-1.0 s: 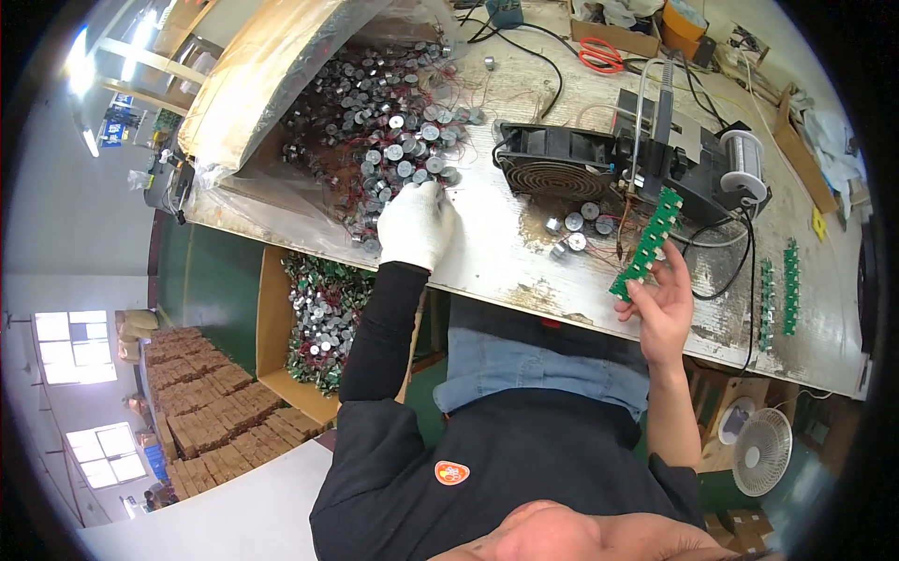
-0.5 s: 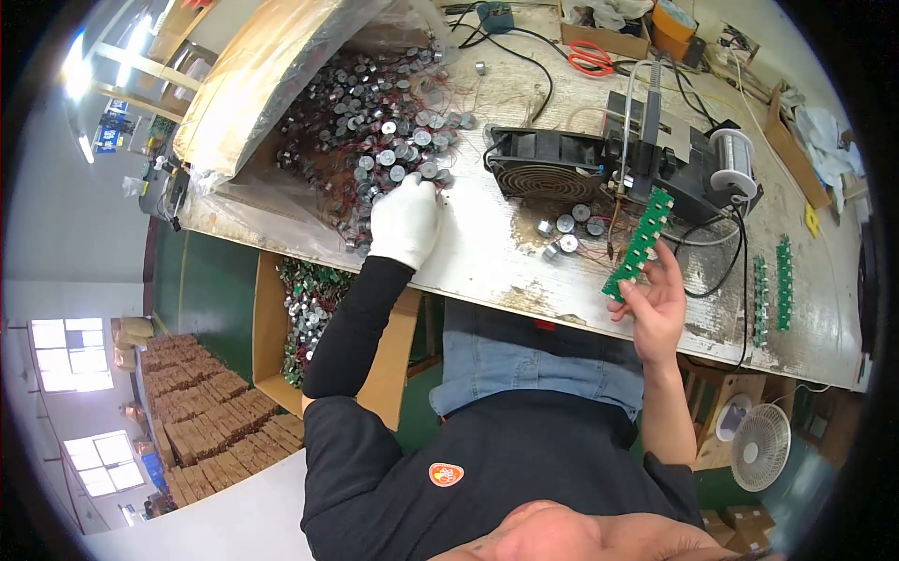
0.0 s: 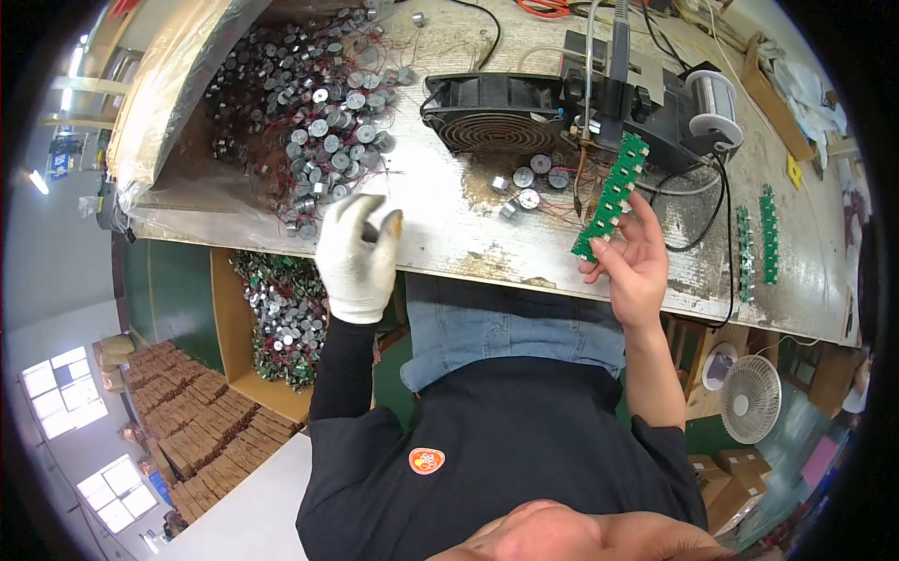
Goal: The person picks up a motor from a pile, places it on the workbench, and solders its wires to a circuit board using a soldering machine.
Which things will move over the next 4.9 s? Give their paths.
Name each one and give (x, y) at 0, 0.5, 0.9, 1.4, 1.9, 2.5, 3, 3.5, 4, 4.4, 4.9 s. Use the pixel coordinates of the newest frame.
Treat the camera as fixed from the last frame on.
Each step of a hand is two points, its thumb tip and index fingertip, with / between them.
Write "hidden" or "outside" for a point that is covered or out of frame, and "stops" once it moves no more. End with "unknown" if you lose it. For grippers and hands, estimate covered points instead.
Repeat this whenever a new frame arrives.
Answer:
small silver motor with wires: hidden hidden (380, 153) (380, 153) (406, 179) (478, 204) stops
left hand: (393, 216)/(383, 200) (367, 178)/(366, 174) (362, 177)/(359, 172) (292, 158)/(300, 141) (454, 214)/(460, 209) (531, 247)/(534, 240) (559, 240)/(555, 240) (558, 234)/(557, 238) (560, 234)/(559, 238) (555, 232)/(557, 233) (553, 229)/(556, 229)

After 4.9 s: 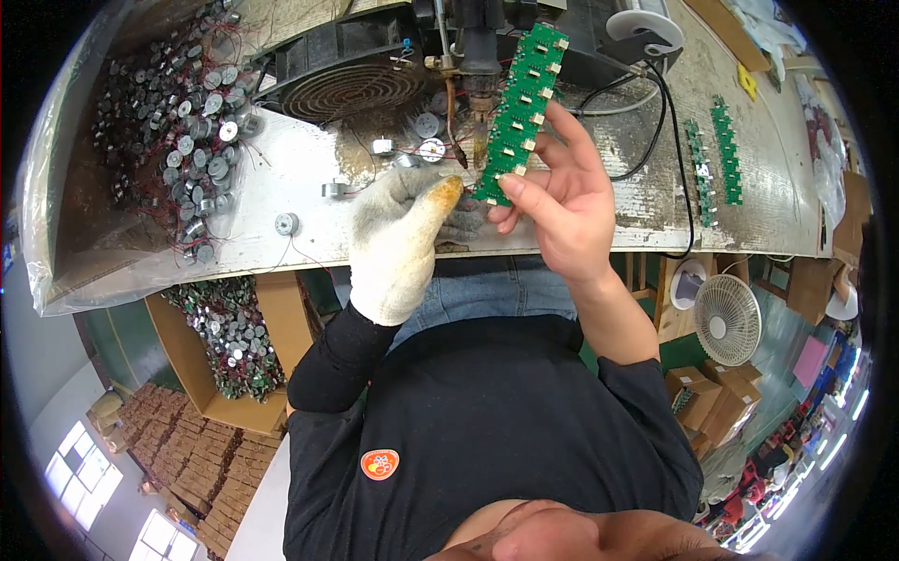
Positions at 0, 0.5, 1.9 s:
green circuit board strip: (521, 114) (525, 122) (632, 202)
left hand: (444, 184)/(452, 182) (449, 189)/(457, 191) (609, 207)/(611, 179)
right hand: (512, 184)/(538, 101) (513, 191)/(541, 113) (692, 205)/(689, 178)

